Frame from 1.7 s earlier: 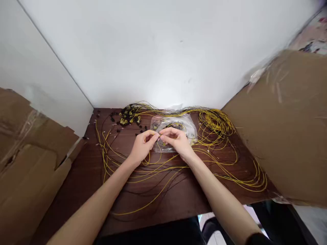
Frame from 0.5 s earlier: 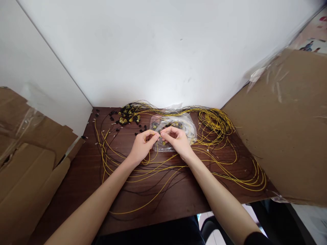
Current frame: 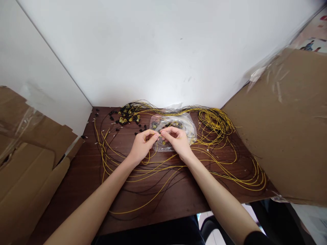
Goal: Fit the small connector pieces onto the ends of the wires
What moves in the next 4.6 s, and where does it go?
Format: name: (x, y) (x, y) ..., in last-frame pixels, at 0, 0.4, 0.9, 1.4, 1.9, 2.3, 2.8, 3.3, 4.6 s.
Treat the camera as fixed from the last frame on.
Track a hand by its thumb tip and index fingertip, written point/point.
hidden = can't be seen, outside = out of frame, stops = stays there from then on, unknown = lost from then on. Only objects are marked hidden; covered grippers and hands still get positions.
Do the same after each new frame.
yellow wire: (160, 133) (165, 131) (166, 129) (164, 127) (164, 116) (166, 124) (162, 133) stops
black connector sleeve: (159, 133) (160, 134) (160, 134) (167, 126) (184, 121) (176, 125) (158, 135) stops
left hand: (160, 135)/(160, 139) (161, 136)/(161, 135) (162, 139)/(161, 136) (152, 128)/(156, 129) (133, 122)/(126, 113) (125, 129)/(117, 114) (159, 139)/(160, 133) (157, 138)/(160, 135) (158, 139)/(160, 136)
right hand: (161, 132)/(161, 133) (168, 126)/(169, 128) (172, 123)/(173, 125) (169, 125)/(169, 128) (189, 117)/(188, 121) (180, 120)/(179, 123) (163, 132)/(162, 132) (163, 132)/(163, 133) (167, 127)/(168, 131)

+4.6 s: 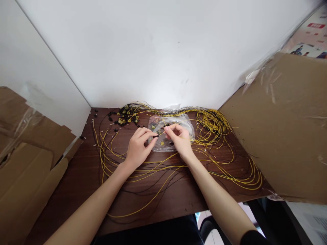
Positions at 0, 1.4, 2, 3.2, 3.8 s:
black wire: (165, 127) (161, 131) (158, 134) stops
right hand: (166, 128)/(166, 132) (162, 131)/(163, 135) (158, 136)/(158, 137) (162, 131)/(163, 132) (159, 136)/(160, 133)

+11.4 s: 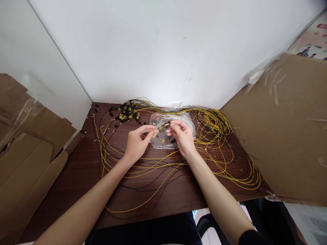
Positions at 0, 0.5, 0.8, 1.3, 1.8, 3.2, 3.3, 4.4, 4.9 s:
black connector sleeve: (167, 125) (160, 131) (158, 132) stops
left hand: (155, 132)/(156, 129) (158, 135)/(159, 133) (158, 135)/(159, 134) (158, 136)/(158, 135) (159, 136)/(159, 135) (156, 135)/(157, 134) stops
right hand: (171, 124)/(172, 123) (161, 132)/(162, 130) (160, 133)/(160, 132) (167, 127)/(168, 126) (175, 122)/(176, 123) (162, 131)/(161, 130) (159, 134)/(158, 133) stops

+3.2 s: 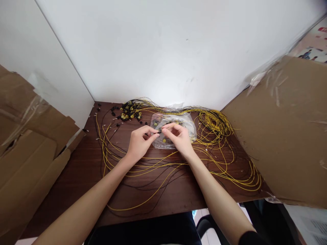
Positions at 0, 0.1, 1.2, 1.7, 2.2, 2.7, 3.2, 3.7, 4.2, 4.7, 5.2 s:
black connector sleeve: (159, 132) (158, 132) (159, 131) (159, 132) (159, 130) (152, 124) (148, 123) (151, 126) (152, 127) (155, 129) (154, 127)
left hand: (158, 135)/(158, 134) (158, 134)/(159, 133) (157, 134)/(158, 133) (157, 134)/(157, 134) (158, 133)/(158, 132) (150, 125)/(150, 125) (146, 124)/(146, 123) (150, 126)/(150, 124) (153, 130)/(153, 126) (157, 133)/(155, 127) (154, 128)/(153, 125)
right hand: (163, 130)/(162, 129) (161, 133)/(160, 133) (162, 132)/(161, 132) (161, 132)/(161, 132) (161, 131)/(161, 131) (168, 129)/(164, 129) (173, 130)/(165, 129) (168, 132)/(163, 129) (165, 134)/(163, 132) (163, 131)/(162, 130) (160, 132)/(161, 131)

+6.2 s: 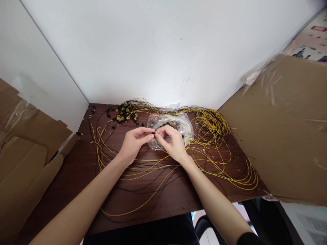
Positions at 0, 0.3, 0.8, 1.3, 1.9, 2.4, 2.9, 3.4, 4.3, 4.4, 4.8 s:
left hand: (155, 137)/(154, 131) (155, 137)/(155, 132) (158, 138)/(156, 135) (155, 137)/(153, 135) (155, 136)/(153, 134) (156, 136)/(153, 133) (156, 137)/(154, 133) (155, 137)/(152, 135) (154, 137)/(153, 137) stops

